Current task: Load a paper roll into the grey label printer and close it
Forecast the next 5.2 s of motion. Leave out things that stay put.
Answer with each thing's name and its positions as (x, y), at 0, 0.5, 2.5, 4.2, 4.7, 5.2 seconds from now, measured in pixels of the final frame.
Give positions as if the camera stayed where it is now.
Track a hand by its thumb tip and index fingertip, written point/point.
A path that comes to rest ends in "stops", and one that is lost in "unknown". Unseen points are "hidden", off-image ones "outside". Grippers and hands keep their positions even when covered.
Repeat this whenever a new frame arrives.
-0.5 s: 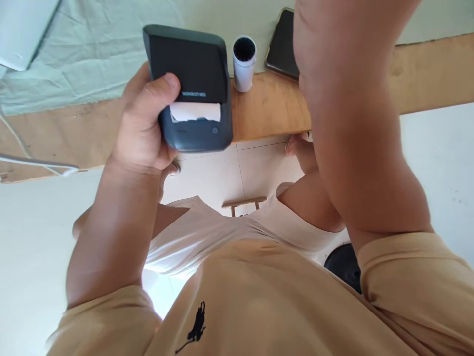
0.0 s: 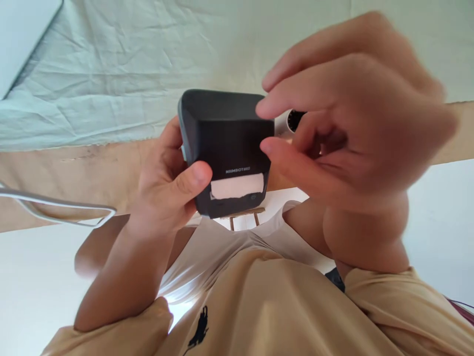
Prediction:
grey label printer: (228, 150) (217, 150) (206, 149) hidden hidden (206, 164)
thin paper roll with wide black core: (290, 123) (290, 123) (290, 123) (280, 168) (300, 136) (252, 134)
left hand: (201, 163)/(210, 116) (153, 123)/(206, 142) (159, 153)/(196, 136) unknown
right hand: (261, 116)/(253, 123) (246, 142)/(221, 116) unknown

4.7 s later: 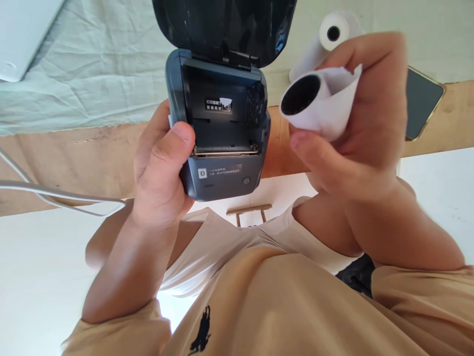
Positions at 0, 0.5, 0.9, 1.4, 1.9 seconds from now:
grey label printer: hidden (217, 135) (218, 137) (217, 98) (225, 122)
thin paper roll with wide black core: (320, 102) (264, 102) (230, 102) (223, 128) (232, 161)

